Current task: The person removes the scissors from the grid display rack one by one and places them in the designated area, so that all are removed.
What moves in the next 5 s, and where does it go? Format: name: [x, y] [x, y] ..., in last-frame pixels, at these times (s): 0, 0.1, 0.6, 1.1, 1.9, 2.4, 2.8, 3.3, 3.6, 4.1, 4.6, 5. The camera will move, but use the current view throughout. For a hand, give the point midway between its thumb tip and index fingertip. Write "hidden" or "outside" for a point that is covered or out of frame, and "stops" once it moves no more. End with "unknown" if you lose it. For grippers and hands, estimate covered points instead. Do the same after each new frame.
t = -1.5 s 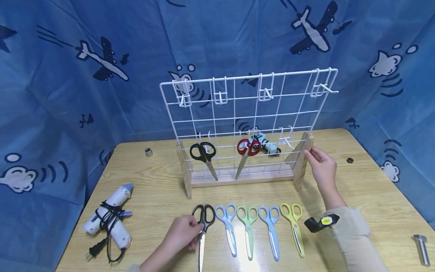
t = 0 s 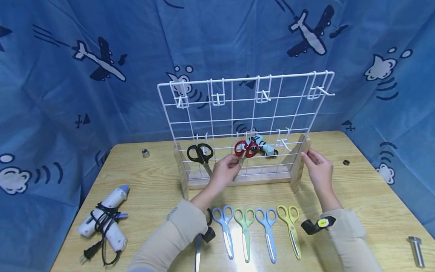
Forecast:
red-handled scissors: [243, 157] [243, 157] [245, 160] [246, 161] [223, 191] [181, 208] [170, 221] [171, 228] [173, 229] [176, 228] stops
left hand: [241, 161] [241, 161] [243, 163] [245, 164] [222, 193] [185, 207] [173, 219] [175, 226] [176, 226] [178, 227] [178, 226] [179, 223]

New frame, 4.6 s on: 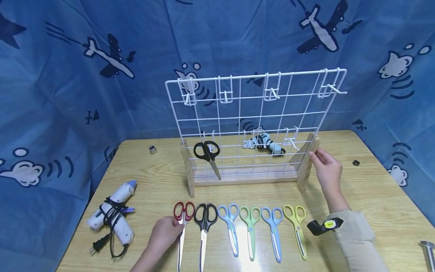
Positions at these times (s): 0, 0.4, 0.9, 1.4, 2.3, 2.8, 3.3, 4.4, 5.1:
black-handled scissors: [211, 160] [211, 160] [211, 160] [212, 160] [213, 167] [212, 169] [191, 188] [154, 217] [157, 223]
left hand: [184, 222] [184, 220] [206, 180] [211, 163] [214, 167] [211, 171] [190, 187] [157, 212] [159, 219]

